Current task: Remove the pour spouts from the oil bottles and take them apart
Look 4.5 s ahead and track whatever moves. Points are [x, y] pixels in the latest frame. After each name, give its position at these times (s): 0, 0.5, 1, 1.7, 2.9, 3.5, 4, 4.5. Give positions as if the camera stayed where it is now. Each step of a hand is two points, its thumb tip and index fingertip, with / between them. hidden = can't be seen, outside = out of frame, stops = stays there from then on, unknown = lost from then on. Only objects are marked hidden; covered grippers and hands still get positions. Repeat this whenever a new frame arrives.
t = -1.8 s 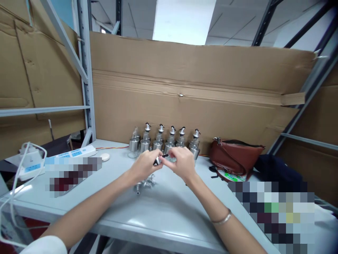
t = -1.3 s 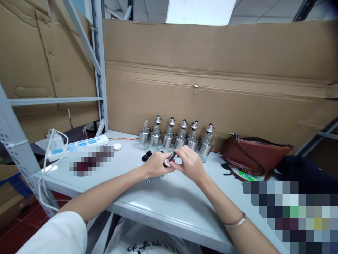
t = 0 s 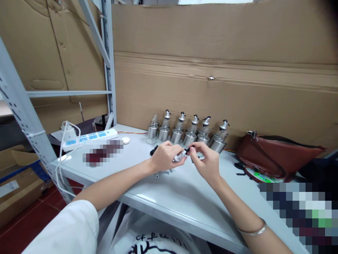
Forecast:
silver pour spout with black stopper: [179, 155] [178, 154] [175, 151] [174, 149] [182, 157] [187, 149] [190, 153] [187, 155]
smartphone: [102, 153] [102, 153] [102, 153] [102, 153] [102, 153] [107, 151] [121, 182] [142, 230]
left hand: [185, 157]/[181, 156] [184, 155]/[179, 155] [179, 152]/[177, 153] [179, 150]/[172, 152] [187, 167]/[178, 155] [108, 156]/[101, 142] unknown
right hand: [192, 148]/[190, 149] [191, 148]/[191, 151] [190, 148]/[186, 150] [191, 148]/[188, 149] [187, 150]/[185, 156] [191, 142]/[186, 146] [188, 143]/[188, 149] [185, 145]/[182, 150]

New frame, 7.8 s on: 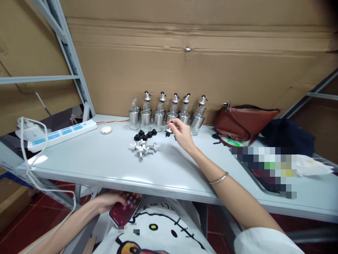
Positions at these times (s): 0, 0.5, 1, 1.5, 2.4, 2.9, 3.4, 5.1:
silver pour spout with black stopper: [168, 131] [169, 131] [168, 132] [169, 141] [173, 124] [173, 123] [177, 127] [171, 126]
left hand: [126, 207]/[137, 197] [132, 194]/[131, 196] [135, 193]/[134, 195] [128, 185]/[131, 187] [128, 184]/[133, 188] [129, 182]/[135, 187] [129, 183]/[134, 188] [132, 184]/[135, 188]
right hand: [170, 124]/[167, 125] [170, 124]/[167, 125] [167, 122]/[169, 126] [169, 149]/[171, 140] [171, 126]/[168, 123] [170, 126]/[168, 121] [166, 128]/[174, 125] [173, 131]/[167, 132]

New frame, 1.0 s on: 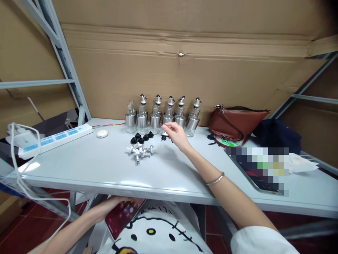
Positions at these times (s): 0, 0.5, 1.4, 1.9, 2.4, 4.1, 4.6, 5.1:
silver pour spout with black stopper: [164, 135] [166, 144] [169, 126] [169, 126] [173, 130] [166, 129] [166, 133] [167, 129]
left hand: [132, 198]/[132, 200] [125, 190]/[128, 191] [125, 188]/[131, 192] [126, 187]/[132, 192] [126, 188]/[132, 193] [130, 189]/[132, 193] unknown
right hand: [162, 125]/[165, 129] [166, 151]/[168, 142] [167, 129]/[164, 126] [166, 129]/[164, 124] [162, 131]/[170, 128] [169, 134]/[163, 135] [160, 133]/[160, 131] [165, 132]/[162, 120]

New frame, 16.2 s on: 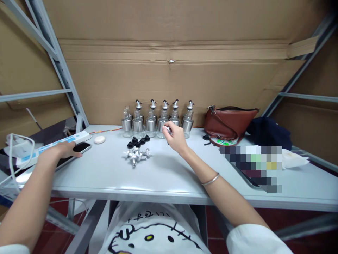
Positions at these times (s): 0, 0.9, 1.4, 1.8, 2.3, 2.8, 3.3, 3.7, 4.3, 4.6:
silver pour spout with black stopper: [168, 129] [155, 136] [142, 134] [144, 132] [143, 131] [143, 133] [150, 138] [151, 141] [155, 139] [155, 140]
small black spout cap: hidden hidden hidden [170, 126] [180, 143] [182, 152] hidden hidden hidden hidden
left hand: [81, 151]/[74, 149] [160, 139]/[153, 139] [146, 121]/[148, 135] [146, 130]/[145, 134] [146, 131]/[144, 135] [147, 131]/[144, 136] [156, 143]/[152, 136] [154, 146]/[154, 136] [158, 145]/[153, 139] [158, 147]/[153, 138]
right hand: [164, 128]/[163, 131] [157, 131]/[163, 141] [177, 117]/[178, 128] [172, 126]/[170, 126] [183, 144]/[181, 145] [186, 152]/[182, 153] [150, 139]/[153, 145] [151, 138]/[157, 146] [154, 128]/[163, 140] [155, 134]/[163, 140]

